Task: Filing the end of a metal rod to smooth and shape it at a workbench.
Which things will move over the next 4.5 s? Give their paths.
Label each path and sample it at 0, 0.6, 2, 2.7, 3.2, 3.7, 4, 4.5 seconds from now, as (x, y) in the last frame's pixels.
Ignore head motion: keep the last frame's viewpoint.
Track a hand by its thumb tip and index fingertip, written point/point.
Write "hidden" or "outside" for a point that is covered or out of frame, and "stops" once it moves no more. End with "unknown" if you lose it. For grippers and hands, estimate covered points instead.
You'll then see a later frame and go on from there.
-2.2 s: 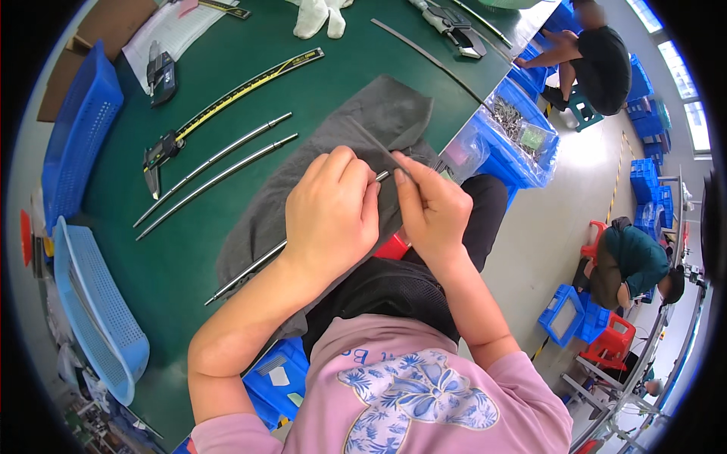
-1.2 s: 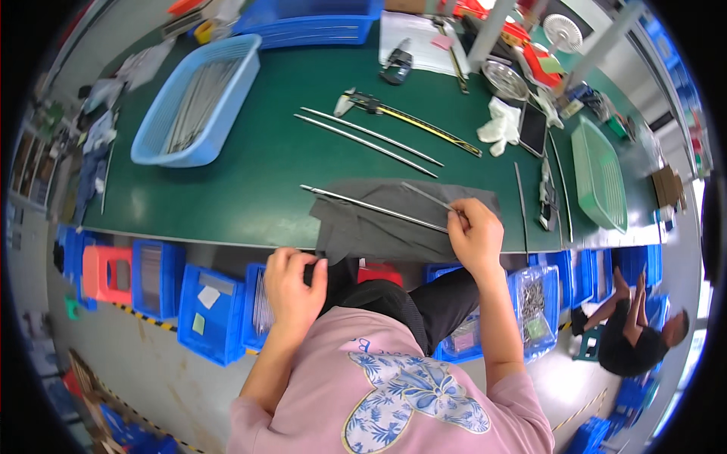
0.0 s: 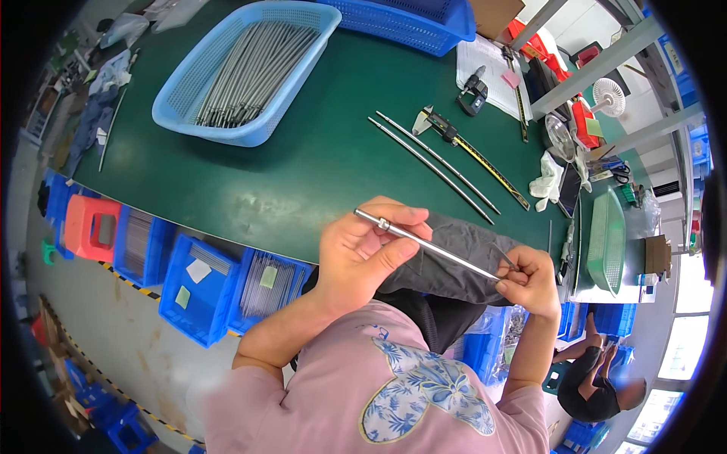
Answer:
steel rod with collar: (432, 246) (433, 254) (417, 167) (434, 166) stops
steel rod with collar: hidden hidden hidden hidden hidden hidden (238, 44) (445, 258)
small flat metal file: (505, 259) (498, 262) hidden (505, 252) (539, 258) (530, 262) (525, 263) (498, 304)
gray cloth: (454, 261) (454, 261) (442, 261) (445, 247) (468, 243) stops
left hand: (413, 249)/(418, 213) (422, 261)/(429, 223) (387, 229)/(380, 229) (403, 234)/(413, 204) (277, 50)/(272, 52) (266, 63)/(264, 60) (259, 27)/(246, 26) (433, 252)/(449, 254)
right hand: (494, 287)/(498, 273) (488, 290)/(492, 278) (461, 199)/(468, 195) (497, 267)/(510, 261) (527, 267)/(527, 263) (520, 269)/(521, 266) (515, 267)/(517, 263) (490, 306)/(482, 306)

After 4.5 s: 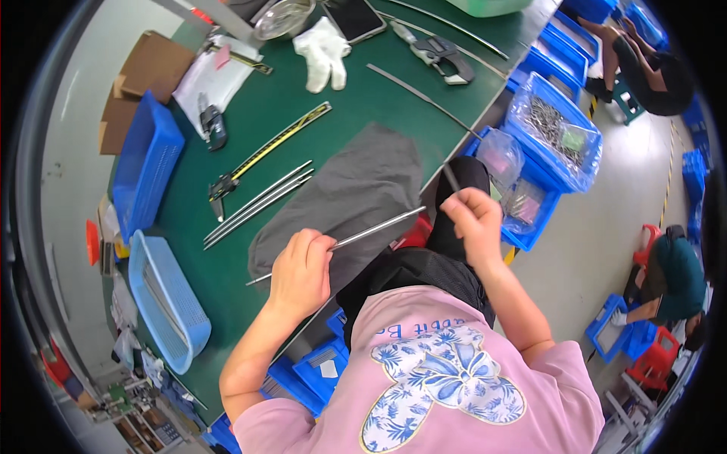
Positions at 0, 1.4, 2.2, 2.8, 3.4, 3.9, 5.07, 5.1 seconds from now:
steel rod with collar: (337, 244) (349, 241) stops
small flat metal file: (452, 182) (431, 180) (411, 225) (414, 222) (417, 226) (413, 215) (420, 232) (419, 230)
left hand: (325, 254)/(330, 243) (390, 232)/(395, 223) (392, 232)/(396, 223) stops
right hand: (445, 196)/(443, 202) (429, 209)/(427, 222) (417, 251)/(414, 256) (419, 249)/(418, 259) (422, 249)/(420, 260) (418, 246)/(416, 255) (414, 251)/(412, 255) (413, 247)/(411, 251)

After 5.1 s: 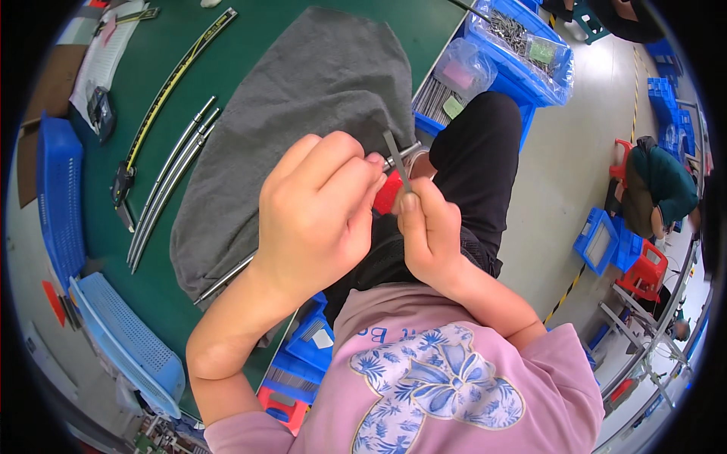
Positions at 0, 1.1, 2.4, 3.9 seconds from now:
small flat metal file: (399, 166) (396, 167) (373, 135) (417, 196)
right hand: (396, 192)/(394, 198) (388, 189)/(387, 189) (387, 181)/(392, 186) (418, 217)/(415, 227)

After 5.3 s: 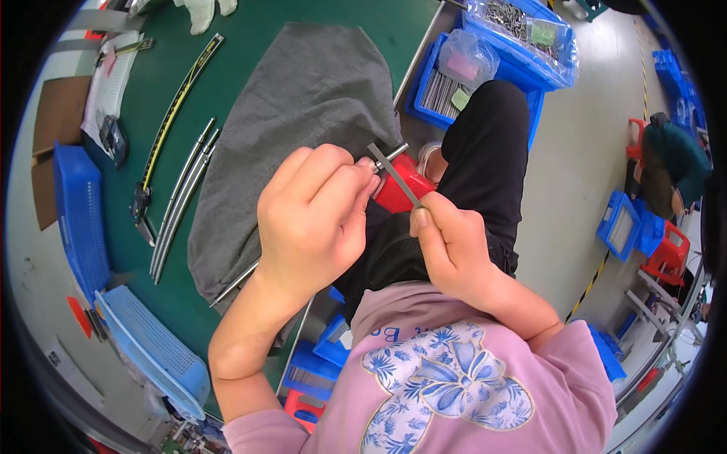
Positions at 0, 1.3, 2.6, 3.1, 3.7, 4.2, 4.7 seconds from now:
small flat metal file: (399, 179) (396, 146) (410, 168) (401, 153) (407, 163) (401, 167) (407, 132)
right hand: (403, 209)/(408, 212) (413, 197)/(419, 205) (406, 189)/(411, 200) (394, 179)/(397, 190) (391, 178)/(393, 184) (389, 181)/(386, 180) (417, 183)/(415, 207)

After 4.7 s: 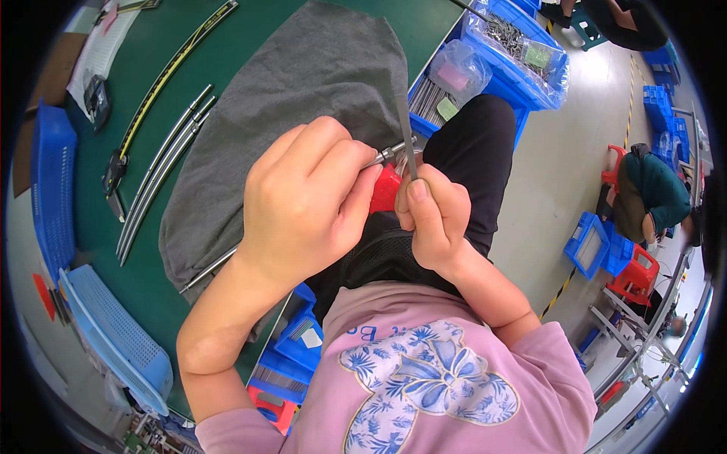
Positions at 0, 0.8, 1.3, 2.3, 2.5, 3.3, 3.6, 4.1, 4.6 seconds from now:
small flat metal file: (407, 132) (375, 119) (394, 153) (381, 131) (382, 127) (403, 159) (405, 164) (384, 146) (389, 150)
right hand: (412, 182)/(405, 207) (391, 172)/(391, 191) (398, 190)/(404, 208) (388, 181)/(396, 195) (388, 178)/(396, 192) (411, 202)/(413, 223) (415, 203)/(417, 226) (396, 195)/(403, 209) (399, 196)/(403, 208)

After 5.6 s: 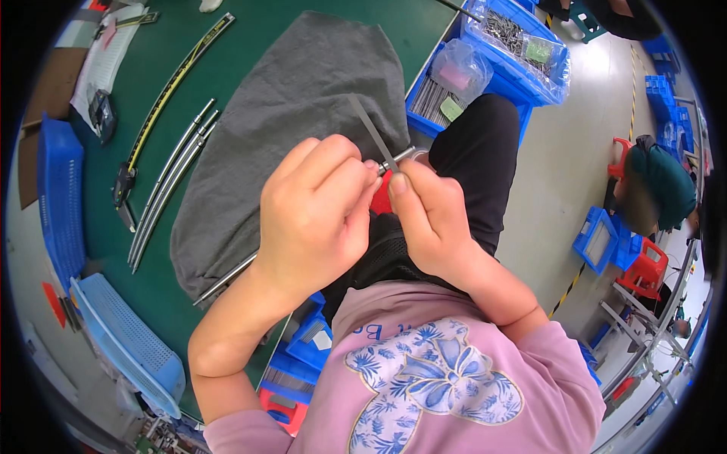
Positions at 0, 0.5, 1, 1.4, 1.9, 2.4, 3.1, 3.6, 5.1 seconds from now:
small flat metal file: (377, 138) (439, 191) (423, 172) (413, 179) (406, 186) (402, 183) (369, 143) (395, 177) (381, 152)
right hand: (390, 193)/(400, 203) (448, 225)/(434, 233) (447, 212)/(425, 218) (433, 221)/(418, 223) (430, 226)/(414, 223) (429, 224)/(422, 198) (410, 216)/(392, 172) (420, 221)/(407, 192) (414, 214)/(396, 179)

